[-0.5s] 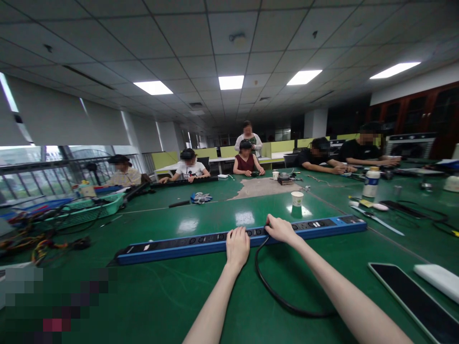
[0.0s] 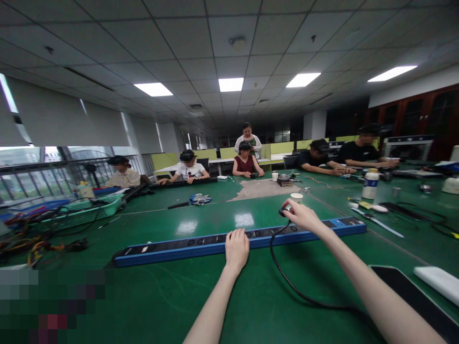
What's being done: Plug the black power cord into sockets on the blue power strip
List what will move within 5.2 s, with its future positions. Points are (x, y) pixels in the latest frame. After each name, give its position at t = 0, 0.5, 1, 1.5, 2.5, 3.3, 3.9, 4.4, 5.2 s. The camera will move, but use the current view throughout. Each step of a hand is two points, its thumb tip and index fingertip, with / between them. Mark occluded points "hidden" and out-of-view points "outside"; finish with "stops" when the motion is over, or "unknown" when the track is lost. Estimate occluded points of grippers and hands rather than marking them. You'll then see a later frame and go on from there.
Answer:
black power cord: (296, 290) (293, 287) (289, 264) (292, 257) (294, 257) (290, 253) (297, 265) (304, 268) (314, 272)
right hand: (285, 211)/(285, 208) (290, 226)/(283, 222) (287, 218)/(292, 219) (281, 221)/(286, 220) (281, 221)/(287, 223) (282, 220)/(288, 223) (301, 200)/(300, 202) unknown

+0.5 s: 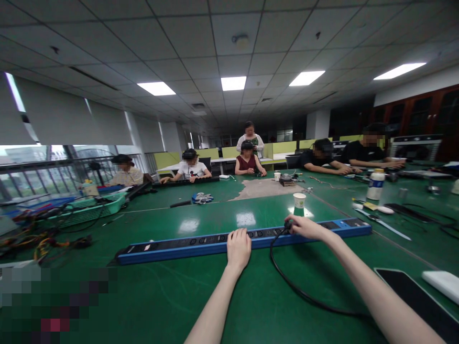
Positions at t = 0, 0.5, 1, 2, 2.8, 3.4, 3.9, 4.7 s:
black power cord: (296, 289) (292, 265) (295, 257) (296, 258) (292, 254) (300, 266) (307, 269) (317, 273)
right hand: (293, 226)/(286, 223) (290, 218)/(294, 220) (283, 221)/(288, 220) (283, 222)/(290, 223) (285, 220)/(291, 223) (304, 201)/(304, 203) unknown

